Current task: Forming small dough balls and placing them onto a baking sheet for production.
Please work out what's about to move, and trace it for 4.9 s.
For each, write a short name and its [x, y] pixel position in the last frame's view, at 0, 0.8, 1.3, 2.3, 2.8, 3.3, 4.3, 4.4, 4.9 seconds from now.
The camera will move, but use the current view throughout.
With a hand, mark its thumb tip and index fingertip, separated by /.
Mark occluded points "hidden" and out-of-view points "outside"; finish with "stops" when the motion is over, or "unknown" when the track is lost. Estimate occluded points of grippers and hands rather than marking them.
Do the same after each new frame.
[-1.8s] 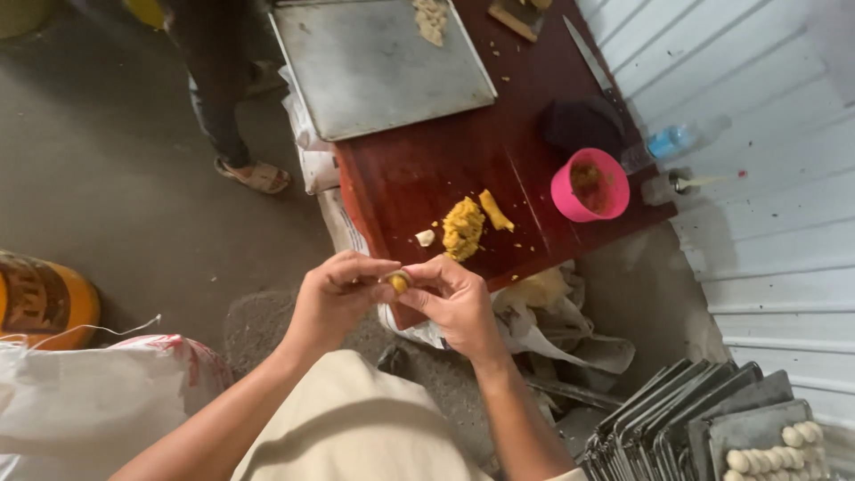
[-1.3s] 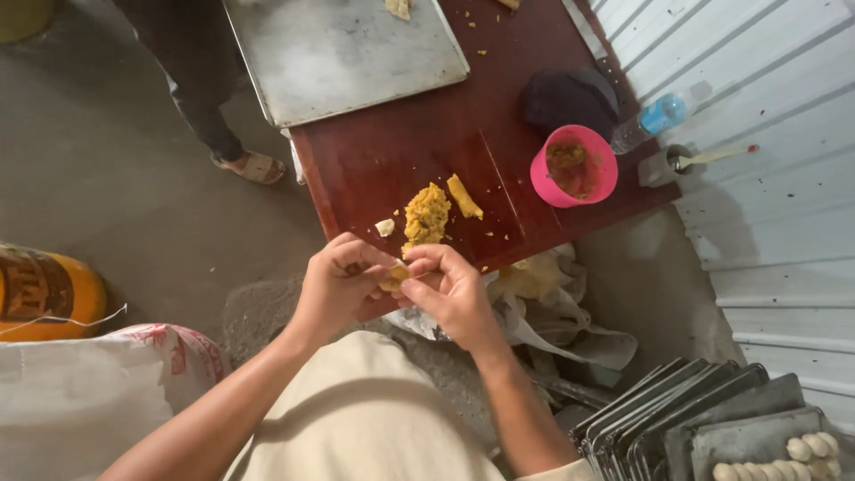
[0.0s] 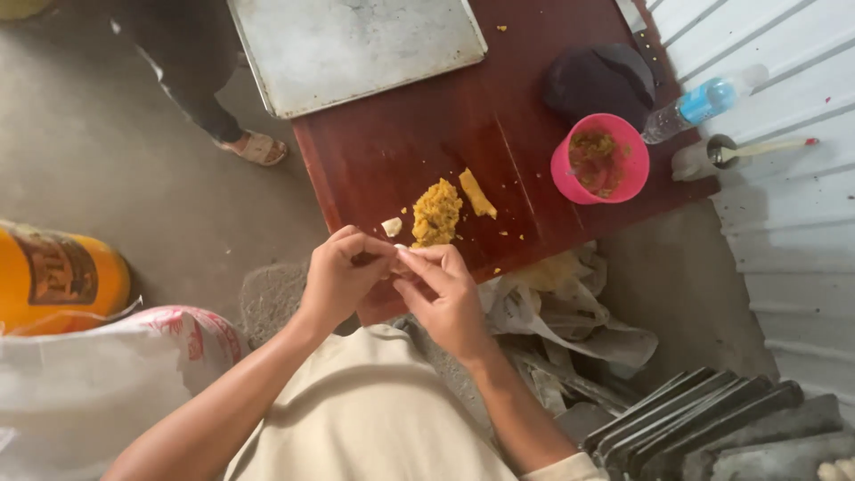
filled dough ball: [399, 253] [424, 254] [409, 292] [389, 212] [393, 201] [511, 336] hidden hidden hidden
left hand: [393, 262]/[393, 254] [414, 258]/[421, 249] [400, 298]/[413, 288] [381, 232]/[397, 214] [386, 221]/[402, 189] [497, 344]/[551, 303] [462, 293]/[474, 249] [450, 269]/[459, 227] [384, 181]/[390, 147]
right hand: [400, 276]/[399, 253] [422, 266]/[426, 254] [410, 291]/[429, 268] [453, 304]/[451, 296] [457, 294]/[456, 285] [503, 347]/[518, 327] [797, 420]/[806, 432] [816, 439]/[827, 456] [450, 263]/[472, 250]

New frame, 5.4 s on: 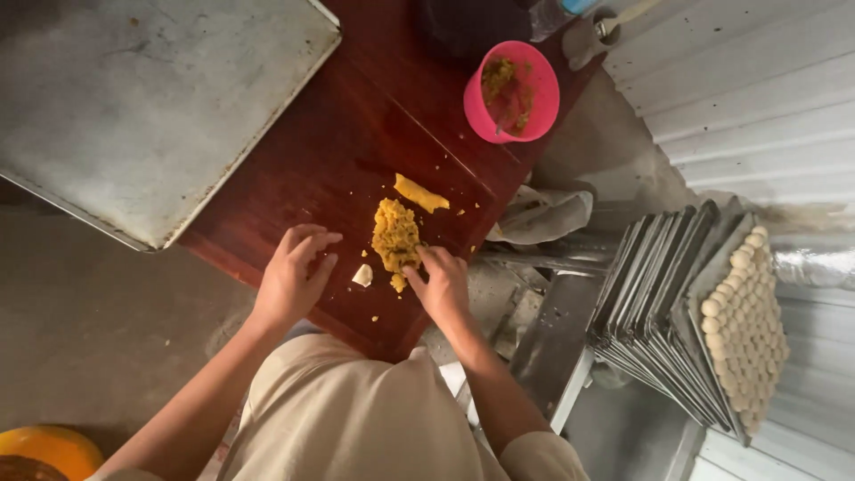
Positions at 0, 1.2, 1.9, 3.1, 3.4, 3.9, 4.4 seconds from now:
small white dough piece: [362, 275] [339, 292] [350, 258] [412, 283] [430, 294] [446, 284] [446, 306]
small lump of yellow filling: hidden hidden [419, 274] [416, 290] [434, 301] [448, 285] [445, 308]
left hand: [333, 259]/[337, 237] [336, 293]/[337, 278] [352, 253]/[352, 253] [409, 297]/[412, 278] [426, 297]/[424, 287] [439, 284]/[435, 281] [440, 327]/[456, 297]
right hand: [411, 267]/[420, 249] [446, 224]/[438, 248] [415, 282]/[420, 267] [426, 293]/[423, 261] [447, 300]/[446, 289] [453, 292]/[452, 282] [455, 303]/[450, 284]

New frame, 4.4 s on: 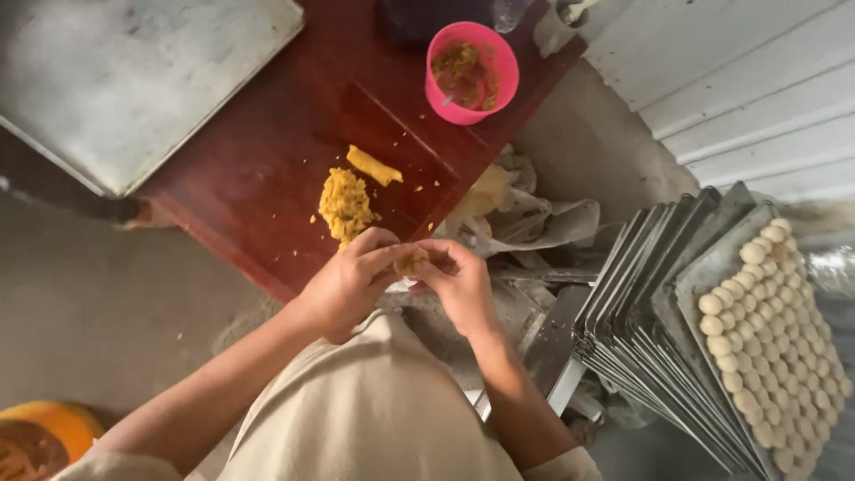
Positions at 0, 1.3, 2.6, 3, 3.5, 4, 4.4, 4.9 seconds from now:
small white dough piece: [409, 262] [394, 261] [365, 304] [371, 300] hidden hidden hidden [318, 293]
left hand: [399, 280]/[416, 250] [387, 268]/[391, 261] [358, 316]/[359, 302] [357, 309]/[367, 297] [309, 247]/[308, 232] [299, 283]/[292, 252] [301, 284]/[281, 241] [324, 298]/[320, 278]
right hand: [420, 262]/[418, 246] [399, 275]/[399, 260] [379, 309]/[373, 295] [388, 284]/[368, 285] [434, 287]/[422, 283] [439, 295]/[426, 292] [431, 293]/[418, 291] [408, 314]/[400, 301]

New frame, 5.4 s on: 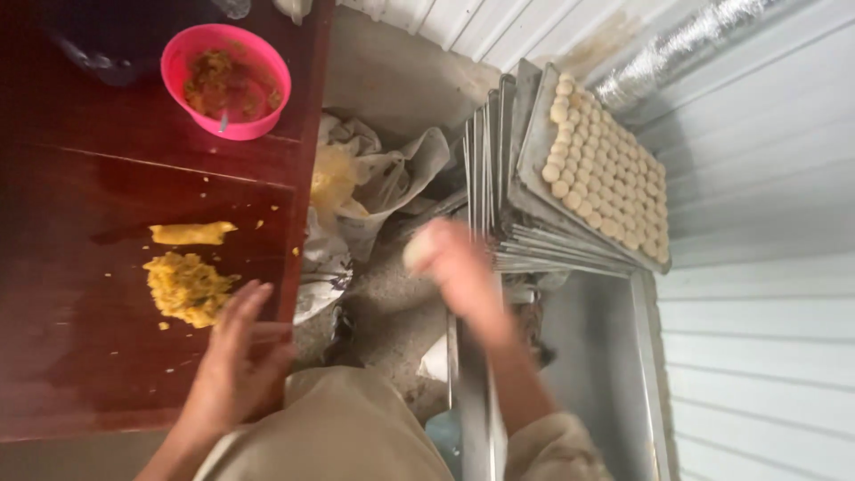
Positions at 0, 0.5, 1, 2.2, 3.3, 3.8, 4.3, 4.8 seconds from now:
small white dough piece: [419, 251] [522, 116] hidden hidden hidden hidden hidden hidden
small white dough piece: hidden hidden hidden hidden [64, 199] [53, 345] [86, 322] [125, 281]
small lump of yellow filling: hidden hidden hidden [298, 198] [253, 213] [251, 185] [189, 237] [131, 291]
left hand: [287, 350]/[261, 287] [266, 348]/[236, 321] [233, 328]/[205, 293] outside [49, 201]/[51, 198] [48, 347]/[47, 335] [74, 320]/[88, 314] [139, 308]/[136, 272]
right hand: [430, 240]/[421, 238] [524, 114]/[532, 106] [551, 136]/[566, 124] [292, 183]/[290, 182] [246, 215]/[255, 202] [236, 161]/[236, 173] [197, 238]/[186, 215] [121, 287]/[121, 261]

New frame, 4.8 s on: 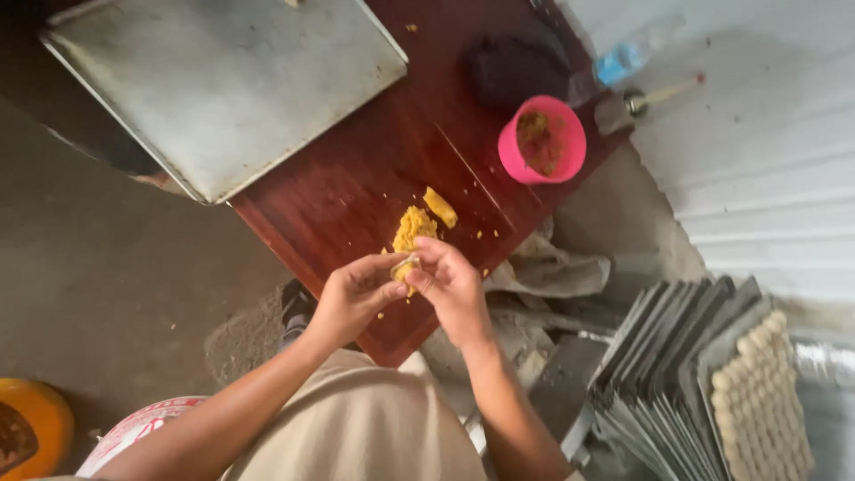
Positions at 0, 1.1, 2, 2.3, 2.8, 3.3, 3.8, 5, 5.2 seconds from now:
small white dough piece: [405, 265] [425, 302] [417, 277] [431, 289] [433, 312] [413, 280] [415, 282] [316, 251] [326, 254]
left hand: [401, 288]/[402, 258] [419, 326]/[427, 298] [416, 290]/[417, 268] [422, 296]/[426, 281] [433, 320]/[433, 304] [397, 286]/[400, 275] [404, 283]/[409, 274] [325, 270]/[314, 225] [325, 262]/[330, 248]
right hand: [413, 271]/[415, 251] [425, 302]/[426, 296] [426, 296]/[426, 277] [439, 297]/[436, 286] [442, 293]/[441, 263] [412, 295]/[417, 277] [421, 288]/[421, 269] [440, 299]/[440, 280] [432, 297]/[431, 277]

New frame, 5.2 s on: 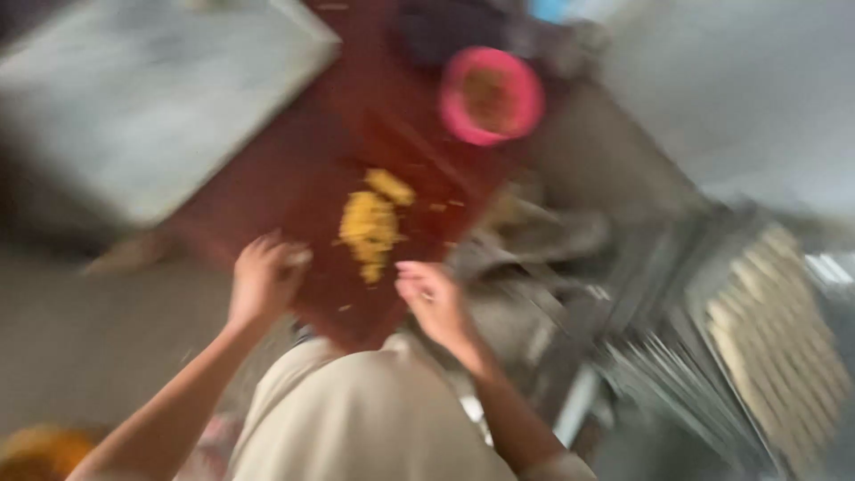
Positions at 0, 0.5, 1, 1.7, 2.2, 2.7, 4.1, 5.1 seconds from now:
small white dough piece: [298, 257] [538, 283] [724, 209] hidden hidden hidden hidden hidden
small lump of yellow filling: hidden hidden hidden hidden hidden [445, 258] [465, 220] [495, 265]
left hand: [299, 265]/[302, 250] [471, 306]/[479, 228] [449, 280]/[439, 246] [399, 289]/[385, 257] [321, 289]/[303, 262] [288, 207]/[284, 185] [343, 226]/[344, 224] [400, 222]/[385, 182]
right hand: [404, 284]/[402, 264] [548, 291]/[558, 269] [729, 209]/[740, 203] [736, 267]/[774, 260] [430, 262]/[436, 246] [439, 253]/[449, 241] [470, 208]/[456, 209] [509, 244]/[495, 252]

